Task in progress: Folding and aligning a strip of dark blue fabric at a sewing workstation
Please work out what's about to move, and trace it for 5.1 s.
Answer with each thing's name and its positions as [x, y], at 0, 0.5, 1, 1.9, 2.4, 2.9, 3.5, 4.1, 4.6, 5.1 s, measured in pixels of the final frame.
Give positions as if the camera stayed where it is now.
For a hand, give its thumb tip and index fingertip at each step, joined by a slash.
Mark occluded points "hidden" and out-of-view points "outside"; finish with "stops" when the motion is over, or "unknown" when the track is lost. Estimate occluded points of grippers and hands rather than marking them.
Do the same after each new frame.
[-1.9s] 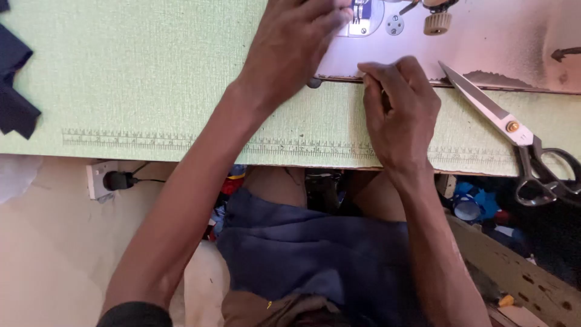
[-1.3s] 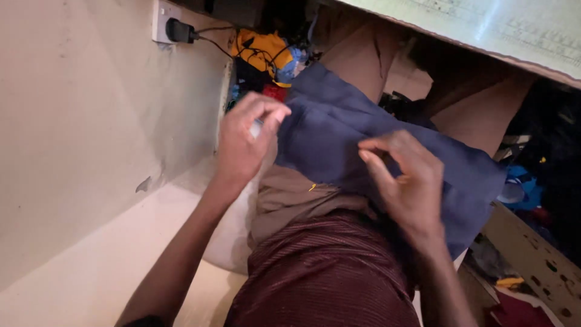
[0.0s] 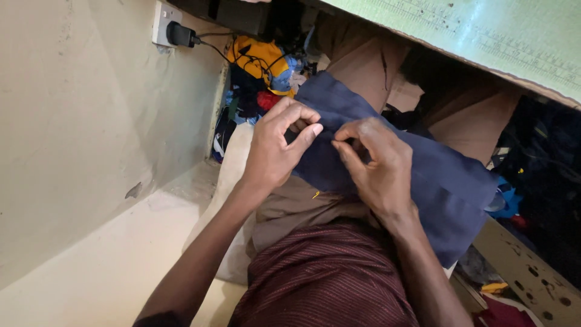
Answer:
dark blue fabric strip: [399, 186] [394, 201] [382, 195] [386, 195] [398, 60] [424, 51] [442, 40] outside outside [436, 30]
left hand: [322, 126]/[319, 123] [329, 144]/[333, 140] [314, 145]/[310, 143] [308, 132]/[302, 130] unknown
right hand: [331, 135]/[335, 132] [338, 143]/[342, 143] [387, 199]/[405, 196] [462, 230]/[467, 215] [421, 218]/[434, 216] [380, 156]/[388, 178] [379, 148]/[393, 171] [409, 97]/[413, 110] [431, 86]/[438, 87] [387, 144]/[393, 148]

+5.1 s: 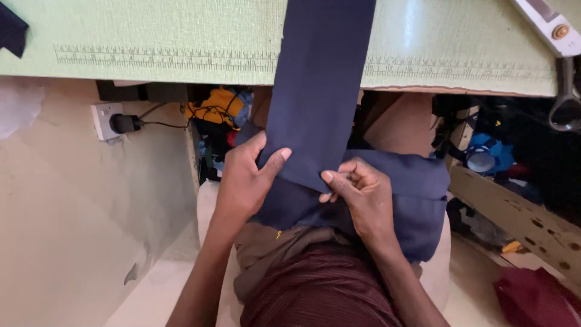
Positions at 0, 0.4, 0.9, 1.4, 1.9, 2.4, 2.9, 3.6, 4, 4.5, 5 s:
dark blue fabric strip: [320, 68] [336, 28] outside outside hidden hidden hidden hidden hidden hidden hidden
dark blue fabric strip: hidden hidden hidden hidden hidden [331, 213] [328, 221] [329, 221] [323, 217] [328, 224] [341, 229]
left hand: [291, 145]/[286, 140] [353, 46]/[376, 17] [350, 20]/outside [350, 5]/outside outside [237, 191]/[237, 183] [238, 201]/[239, 192] [257, 215]/[249, 211] [274, 205]/[256, 188] [251, 198]/[244, 200] [262, 201]/[258, 195]
right hand: [325, 175]/[332, 175] [320, 164]/[331, 174] [350, 73]/[356, 88] outside outside [284, 199]/[285, 185] [270, 194]/[269, 192] [292, 230]/[294, 229] [289, 300]/[286, 294] [269, 285]/[265, 280] [270, 207]/[269, 201]

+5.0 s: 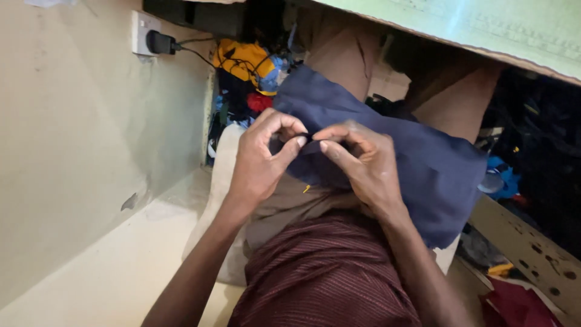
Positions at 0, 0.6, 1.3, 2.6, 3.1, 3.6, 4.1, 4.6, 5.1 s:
dark blue fabric strip: [386, 177] [381, 180] [368, 179] [365, 184] [374, 57] [424, 12] [415, 12] outside outside
left hand: [305, 136]/[304, 129] [307, 139]/[306, 133] [281, 142]/[280, 137] [281, 147]/[278, 142] unknown
right hand: [316, 142]/[316, 135] [314, 135]/[319, 131] [439, 191]/[446, 179] [437, 187]/[440, 178] [414, 186]/[418, 180] [370, 140]/[382, 154] [379, 126]/[385, 133] [369, 121]/[395, 146] [392, 80]/[392, 91]

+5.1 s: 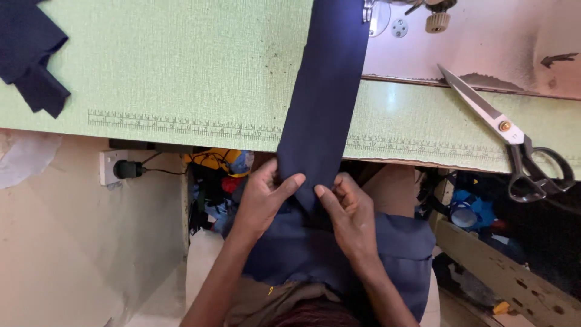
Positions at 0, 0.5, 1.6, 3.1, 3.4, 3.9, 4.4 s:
dark blue fabric strip: [325, 91] [319, 121] [336, 54] hidden hidden hidden hidden
dark blue fabric strip: hidden hidden hidden [313, 260] [323, 273] [308, 293] [324, 288]
left hand: [301, 177]/[297, 158] [294, 198]/[288, 197] [337, 137]/[348, 116] [226, 237]/[233, 235] [251, 246]/[238, 236] [238, 285]/[242, 276] [253, 262]/[249, 254]
right hand: [319, 190]/[322, 199] [323, 200]/[327, 206] [336, 161]/[344, 145] [300, 251]/[298, 251] [272, 236]/[274, 225] [263, 276]/[263, 269] [268, 262]/[267, 255]

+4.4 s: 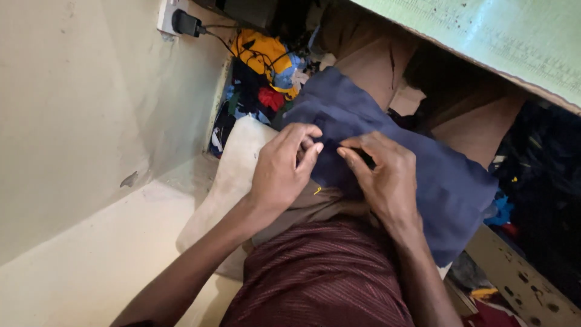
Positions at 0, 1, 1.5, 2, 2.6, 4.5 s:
dark blue fabric strip: [390, 191] [391, 191] [398, 193] [402, 197] [387, 187] [424, 58]
left hand: [319, 144]/[319, 134] [332, 142]/[330, 130] [331, 142]/[334, 138] [343, 142]/[341, 136] [318, 138]/[317, 133] unknown
right hand: [336, 148]/[338, 142] [343, 159]/[341, 154] [341, 145]/[346, 138] [354, 156]/[359, 144] [448, 207]/[457, 198] [386, 146]/[396, 159]

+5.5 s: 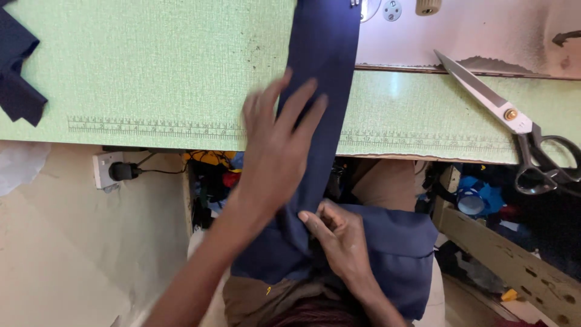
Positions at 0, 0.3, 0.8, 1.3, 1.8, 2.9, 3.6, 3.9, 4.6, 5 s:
dark blue fabric strip: [318, 109] [313, 97] [306, 130] [306, 122] [310, 135] [317, 109] [315, 57] [315, 36] [356, 5] hidden
left hand: [304, 121]/[322, 100] [297, 176]/[283, 153] [290, 202]/[280, 197] [276, 202]/[274, 199] [266, 206]/[267, 218] [343, 117]/[363, 93] [328, 124]/[341, 107] [323, 121]/[334, 104] [349, 23]/[352, 10] [286, 146]/[293, 136]
right hand: [303, 213]/[322, 232] [308, 190]/[310, 199] [314, 211]/[318, 207] [314, 221]/[326, 222] [308, 229]/[320, 227] [306, 230]/[312, 250] [328, 162]/[332, 171] [338, 124]/[345, 124] [367, 54]/[362, 38] [362, 150]/[356, 147]

